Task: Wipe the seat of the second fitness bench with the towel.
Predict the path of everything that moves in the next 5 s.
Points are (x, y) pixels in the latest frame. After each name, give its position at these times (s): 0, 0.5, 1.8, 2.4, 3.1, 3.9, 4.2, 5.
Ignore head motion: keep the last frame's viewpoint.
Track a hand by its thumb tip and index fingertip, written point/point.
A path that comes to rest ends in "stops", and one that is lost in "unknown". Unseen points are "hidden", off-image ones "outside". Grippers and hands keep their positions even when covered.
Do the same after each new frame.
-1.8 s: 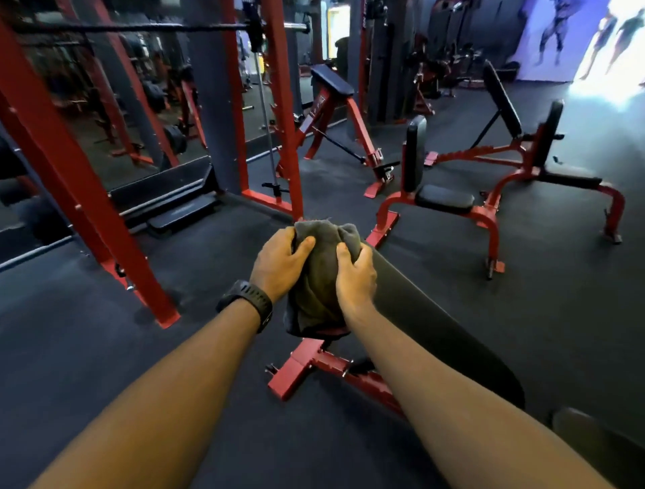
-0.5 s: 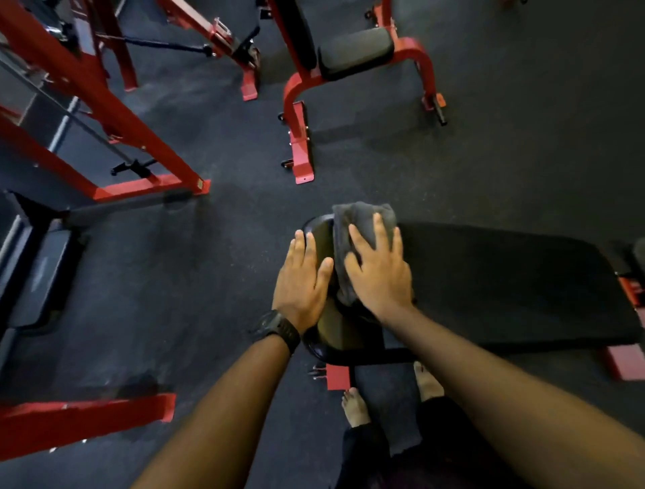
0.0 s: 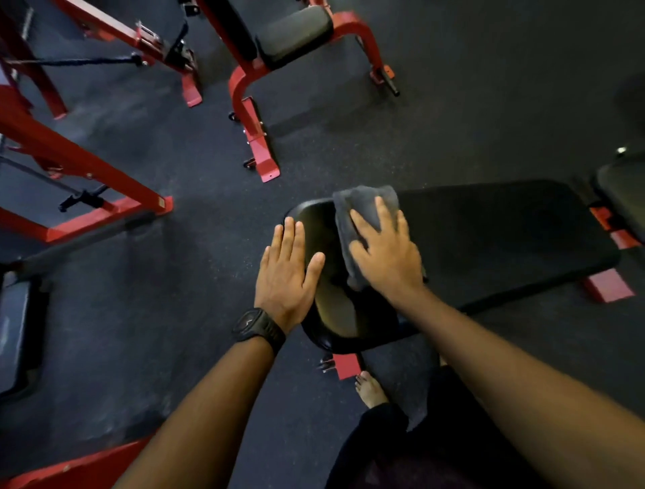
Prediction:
gray folded towel: (371, 238) (375, 227) (375, 260) (379, 225) (458, 231) (410, 214) (456, 256) (479, 212)
left hand: (317, 254)/(296, 223) (314, 249)/(289, 221) (337, 249)/(306, 215) (352, 244)/(322, 212) (367, 239)/(337, 207) (380, 231)/(348, 205) (384, 230)/(354, 205) (397, 224)/(369, 198)
right hand: (353, 243)/(355, 211) (356, 234)/(357, 203) (352, 276)/(340, 241) (360, 238)/(350, 205) (433, 235)/(439, 206) (394, 226)/(385, 195) (435, 266)/(428, 236) (456, 217)/(458, 192)

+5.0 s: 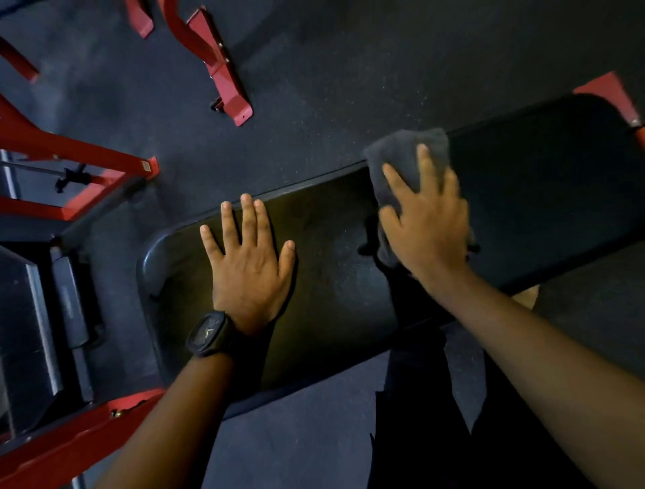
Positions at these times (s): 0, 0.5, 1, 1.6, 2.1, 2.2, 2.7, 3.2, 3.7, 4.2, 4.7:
gray folded towel: (416, 198) (434, 202) (442, 227) (404, 260) (403, 242) (408, 198) (431, 177) (460, 155) (496, 147) (515, 152) (539, 150)
left hand: (289, 238)/(255, 202) (302, 233)/(266, 196) (318, 228)/(284, 191) (340, 219)/(310, 184) (351, 211)/(319, 178) (355, 210)/(322, 178) (376, 201)/(342, 170) (392, 195)/(359, 162) (407, 191)/(376, 156) (419, 186)/(388, 150) (427, 181)/(398, 147)
right hand: (381, 210)/(388, 167) (398, 215)/(405, 170) (408, 240)/(411, 197) (372, 283)/(363, 240) (371, 270)/(359, 223) (384, 222)/(373, 177) (406, 196)/(399, 153) (432, 172)/(429, 129) (463, 161)/(467, 120) (481, 166)/(488, 126) (504, 163)/(511, 124)

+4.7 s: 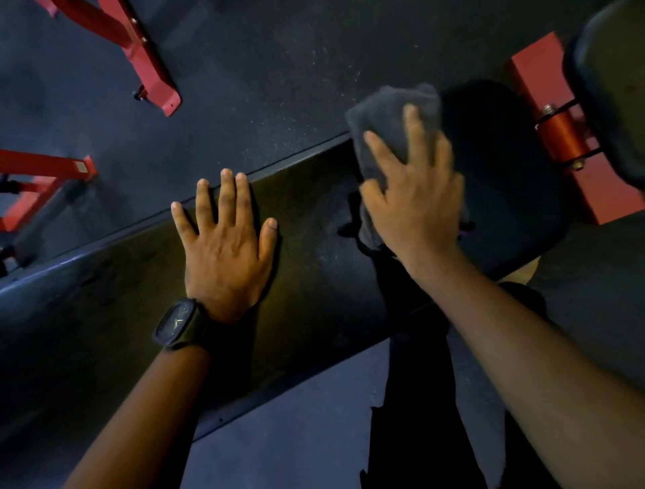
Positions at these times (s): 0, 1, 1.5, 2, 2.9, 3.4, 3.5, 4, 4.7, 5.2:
gray folded towel: (405, 167) (455, 175) (473, 185) (498, 197) (471, 142) (500, 133) (520, 166) (536, 164) (486, 122) (513, 130)
left hand: (271, 217)/(238, 175) (300, 206)/(266, 162) (329, 193)/(296, 149) (340, 187)/(308, 144) (374, 167)/(346, 125) (387, 162)/(360, 119) (390, 161)/(362, 119) (428, 144)/(397, 104) (446, 139)/(421, 97) (460, 135)/(437, 95)
right hand: (366, 186)/(372, 135) (413, 185)/(425, 141) (429, 195)/(442, 151) (457, 199)/(474, 158) (437, 149)/(442, 104) (463, 137)/(476, 93) (485, 166)/(499, 127) (500, 164)/(514, 126) (457, 127)/(455, 84) (483, 135)/(483, 94)

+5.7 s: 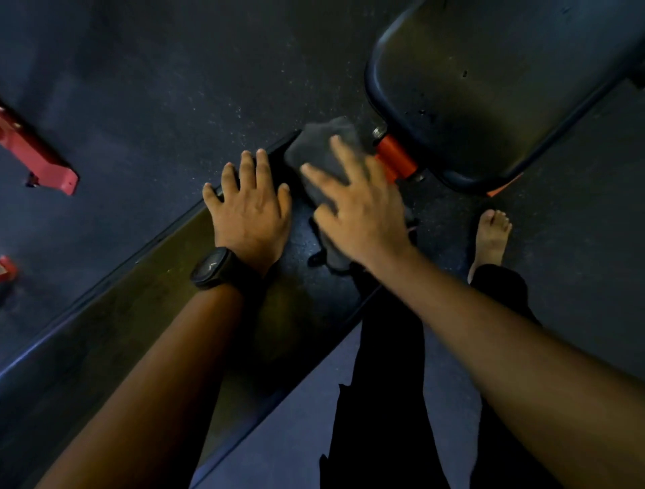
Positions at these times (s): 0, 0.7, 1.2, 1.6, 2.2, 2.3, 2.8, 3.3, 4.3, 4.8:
gray folded towel: (346, 194) (421, 102) (438, 56) (440, 102) (448, 116) (460, 79) (466, 8) outside outside outside
left hand: (283, 183)/(256, 150) (352, 152)/(324, 113) (413, 143)/(351, 85) (422, 127)/(364, 70) (412, 128)/(359, 67) (419, 144)/(363, 66) (450, 138)/(367, 69) (465, 124)/(377, 47) (489, 87)/(401, 24) (513, 51)/outside
right hand: (319, 206)/(311, 166) (405, 137)/(383, 101) (409, 103)/(389, 42) (415, 145)/(390, 106) (418, 163)/(402, 118) (432, 125)/(416, 71) (433, 60)/outside (461, 34)/outside outside outside

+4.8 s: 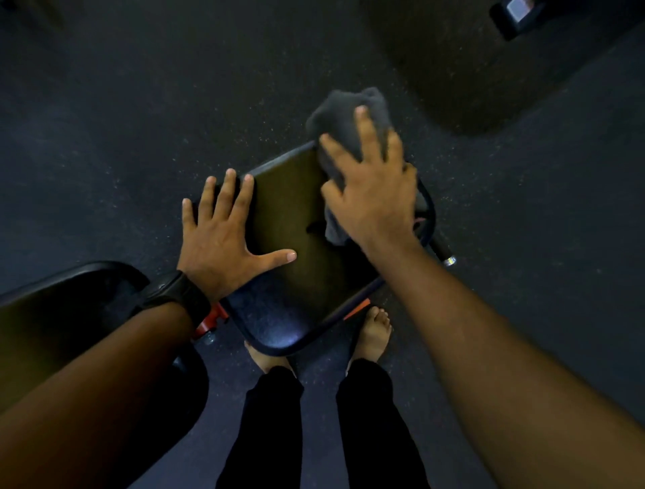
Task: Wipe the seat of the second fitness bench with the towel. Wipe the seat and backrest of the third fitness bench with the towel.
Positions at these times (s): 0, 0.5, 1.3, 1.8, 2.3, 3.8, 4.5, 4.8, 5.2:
gray folded towel: (363, 166) (369, 163) (281, 304) (207, 169) hidden hidden hidden hidden hidden
left hand: (294, 250)/(247, 174) (293, 249)/(260, 176) (238, 234)/(216, 198) (154, 70)/(212, 89) unknown
right hand: (325, 186)/(329, 135) (331, 177)/(347, 126) (232, 336)/(244, 286) (218, 103)/(337, 97) unknown

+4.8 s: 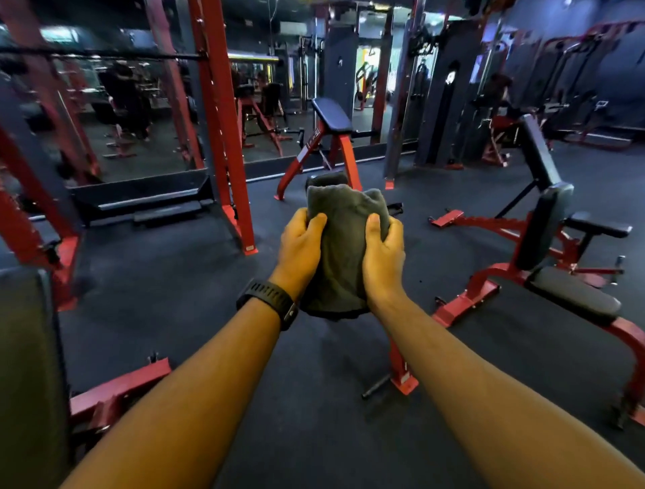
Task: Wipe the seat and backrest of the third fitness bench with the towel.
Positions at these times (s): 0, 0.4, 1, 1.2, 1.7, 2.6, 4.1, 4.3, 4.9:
gray folded towel: (341, 250) (343, 218) (340, 224) (336, 235) (340, 262) (353, 261) (349, 267) (354, 263) (356, 271)
left hand: (321, 212)/(330, 216) (330, 197)/(334, 198) (333, 217)/(331, 215) (331, 229)/(329, 229) (333, 263)/(327, 260) (340, 274)/(326, 257) stops
right hand: (375, 214)/(373, 218) (360, 194)/(361, 197) (348, 210)/(348, 215) (343, 222)/(344, 228) (332, 257)/(334, 249) (342, 256)/(340, 250) (337, 266)/(334, 258) (343, 259)/(340, 254) (345, 268)/(342, 262)

